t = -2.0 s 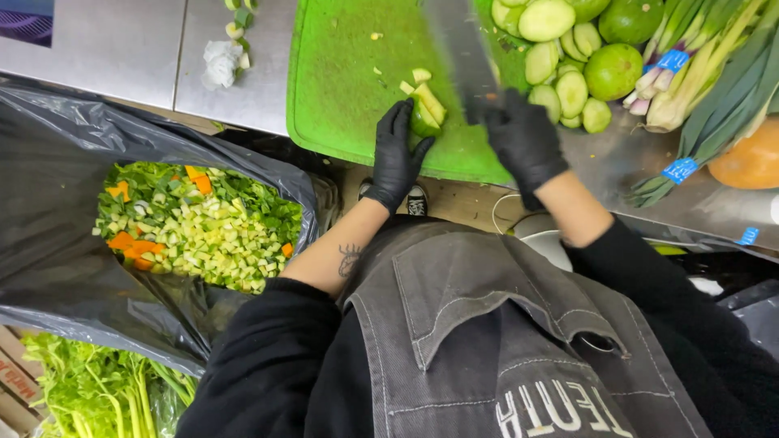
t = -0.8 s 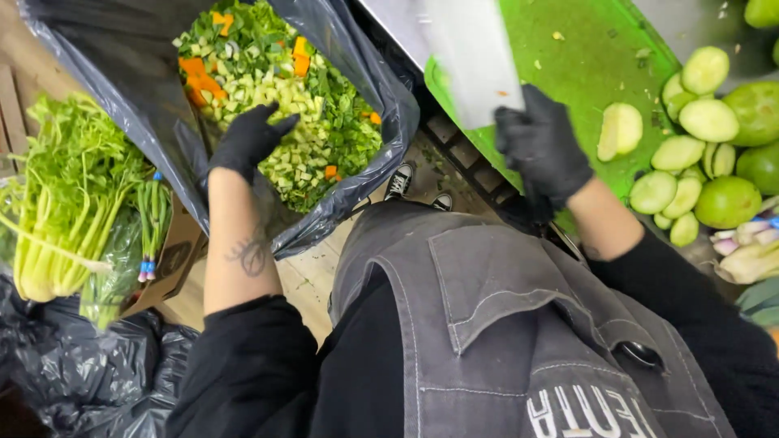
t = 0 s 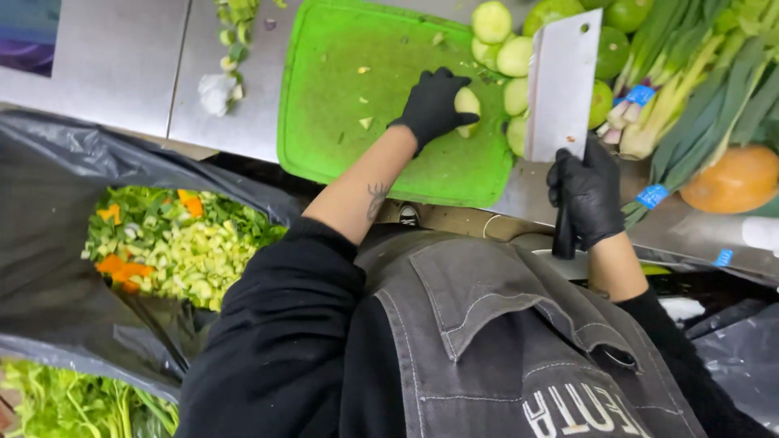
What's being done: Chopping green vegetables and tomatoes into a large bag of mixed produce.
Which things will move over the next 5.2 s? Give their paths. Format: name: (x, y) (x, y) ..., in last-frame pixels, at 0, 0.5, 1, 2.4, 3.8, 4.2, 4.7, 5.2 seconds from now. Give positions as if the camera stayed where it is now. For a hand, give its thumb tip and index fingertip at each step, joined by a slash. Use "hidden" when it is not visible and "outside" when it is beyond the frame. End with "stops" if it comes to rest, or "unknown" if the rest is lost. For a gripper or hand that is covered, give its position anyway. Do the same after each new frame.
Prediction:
steel cleaver with black handle: (564, 90) (513, 116) (455, 117) (442, 144) (512, 116) (497, 112) (474, 113) (470, 115)
round green zucchini half: (466, 109) (439, 132) (432, 126) (442, 127) (446, 125) (453, 118) (452, 122) (451, 127)
left hand: (471, 110)/(465, 72) (435, 150)/(421, 119) (426, 147)/(419, 126) (425, 144)/(407, 137) (433, 149)/(468, 107) (463, 148)/(444, 90) (458, 143)/(444, 98) (458, 145)/(446, 100)
right hand: (560, 151)/(557, 144) (526, 170)/(523, 165) (483, 164)/(492, 159) (470, 192)/(476, 183) (523, 168)/(534, 174) (514, 170)/(523, 163) (488, 171)/(499, 166) (485, 166)/(493, 160)

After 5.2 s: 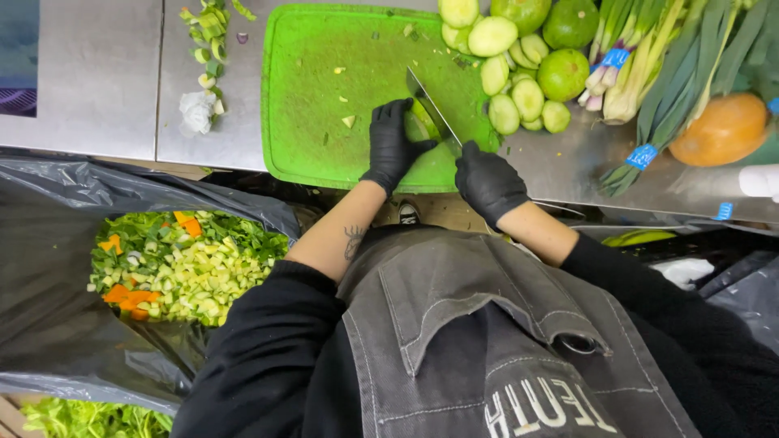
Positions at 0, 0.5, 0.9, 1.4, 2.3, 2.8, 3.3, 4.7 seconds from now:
steel cleaver with black handle: (435, 109) (466, 71) (479, 91) (413, 114) (453, 77) (427, 104) (220, 148) (540, 56)
round green zucchini half: (422, 120) (426, 114) (424, 115) (400, 128) (412, 119) (408, 105) (202, 142) hidden
left hand: (431, 140)/(409, 97) (433, 141)/(409, 92) (435, 138)/(421, 91) (409, 152)/(379, 118) (427, 165)/(386, 110) (447, 130)/(407, 76) (233, 132)/(183, 120) (357, 50)/(360, 30)
right hand: (457, 160)/(466, 152) (488, 135)/(492, 128) (496, 151)/(509, 153) (448, 170)/(457, 161) (474, 131)/(487, 132) (441, 155)/(438, 154) (298, 191)/(279, 171) (538, 124)/(536, 123)

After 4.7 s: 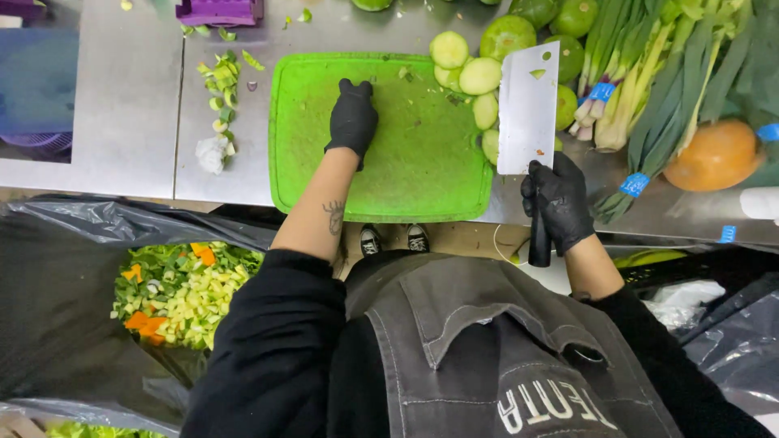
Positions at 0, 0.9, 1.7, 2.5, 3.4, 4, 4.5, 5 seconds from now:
steel cleaver with black handle: (528, 109) (618, 100) (623, 137) (471, 147) (501, 122) (467, 168) (460, 158) (466, 154)
round green zucchini: (508, 39) (508, 39) outside (437, 154) (442, 171) (437, 168) (437, 171) (418, 167)
left hand: (365, 109)/(367, 92) (364, 119)/(343, 78) (484, 19)/outside (448, 170)/(409, 134) (447, 188)/(425, 145) (440, 160)/(418, 175) (439, 163)/(425, 177) (395, 166)/(386, 177)
right hand: (533, 167)/(530, 166) (597, 164)/(596, 158) (610, 200)/(610, 191) (505, 194)/(515, 190) (512, 173)/(521, 172) (495, 213)/(502, 207) (486, 207)/(495, 200) (486, 192)/(494, 188)

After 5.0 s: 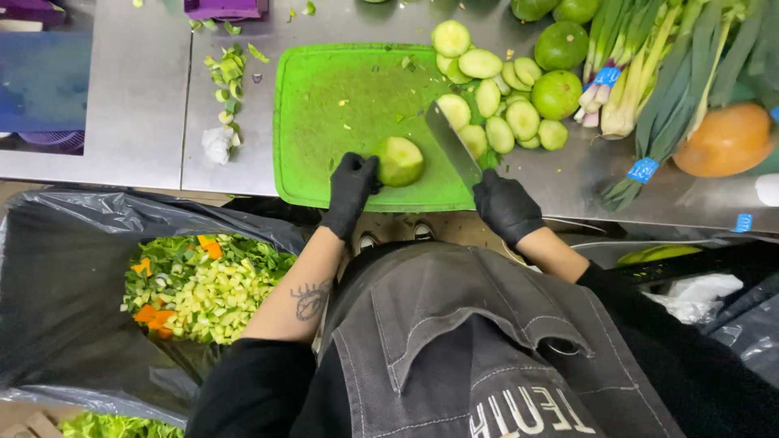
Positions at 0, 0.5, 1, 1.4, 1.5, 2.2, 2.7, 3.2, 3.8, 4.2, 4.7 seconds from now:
steel cleaver with black handle: (454, 146) (496, 90) (428, 144) (419, 133) (423, 130) (441, 101) (405, 127) (398, 125) (393, 136) (385, 146) (434, 101)
round green zucchini: (399, 162) (418, 156) (421, 155) (416, 153) (417, 153) (400, 149) (400, 152) (400, 152) (405, 151) stops
zucchini end slice: (453, 112) (454, 55) stops
left hand: (381, 160)/(373, 171) (406, 172)/(397, 178) (412, 169)/(393, 164) (419, 185)/(417, 152) (421, 187)/(424, 152) (404, 165)/(380, 144) (404, 170)/(386, 155) (404, 171)/(385, 157) (395, 171)/(384, 166) (395, 170)/(383, 170) (395, 159)/(404, 129)
right hand: (475, 186)/(484, 182) (512, 137)/(523, 137) (465, 195)/(472, 187) (452, 170)/(460, 165) (455, 164)/(463, 162) (470, 150)/(482, 151) (441, 163)/(448, 156) (435, 171)/(440, 163) (430, 183)/(436, 174) (428, 191)/(433, 181) (465, 163)/(471, 159)

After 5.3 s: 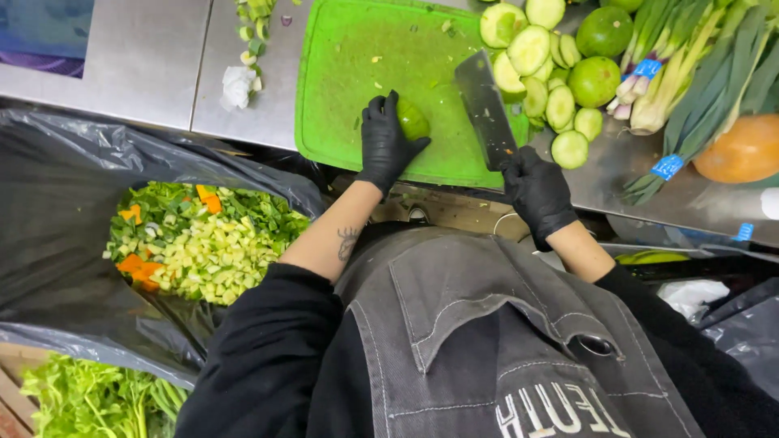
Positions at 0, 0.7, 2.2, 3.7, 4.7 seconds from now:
steel cleaver with black handle: (486, 109) (422, 103) (385, 101) (401, 128) (399, 132)
round green zucchini: (410, 120) (408, 124) (403, 119) (392, 140) (398, 130)
left hand: (425, 144)/(394, 93) (417, 143)/(389, 107) (413, 145)/(386, 116) (402, 160)/(370, 132) (400, 159)/(374, 140)
right hand: (506, 164)/(513, 163) (458, 150)/(467, 143) (424, 146)/(432, 137) (443, 171)/(449, 161) (446, 178)/(451, 166)

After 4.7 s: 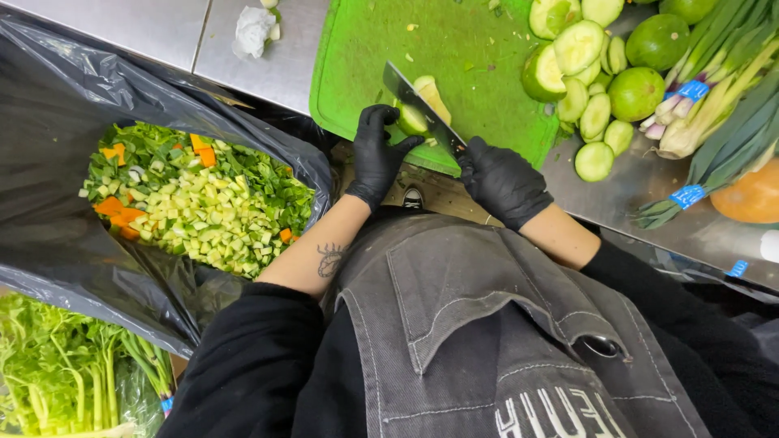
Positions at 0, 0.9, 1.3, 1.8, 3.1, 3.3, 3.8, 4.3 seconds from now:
steel cleaver with black handle: (425, 109) (389, 84) (421, 67) (486, 91) (262, 103) (199, 167) (320, 63) (563, 41)
round green zucchini: (421, 107) (413, 105) (414, 111) (425, 101) (252, 96) (160, 210) hidden hidden
left hand: (418, 139)/(394, 113) (417, 141)/(395, 111) (426, 143)/(405, 103) (449, 137)/(405, 67) (300, 98)/(218, 74) (184, 194)/(117, 204) (227, 142)/(223, 138) (390, 84)/(392, 71)
right hand: (465, 166)/(474, 155) (426, 130)/(434, 123) (454, 122)/(465, 119) (496, 141)/(496, 140) (326, 149)/(306, 131) (274, 195)/(258, 176) (366, 119)/(360, 112) (552, 114)/(544, 107)

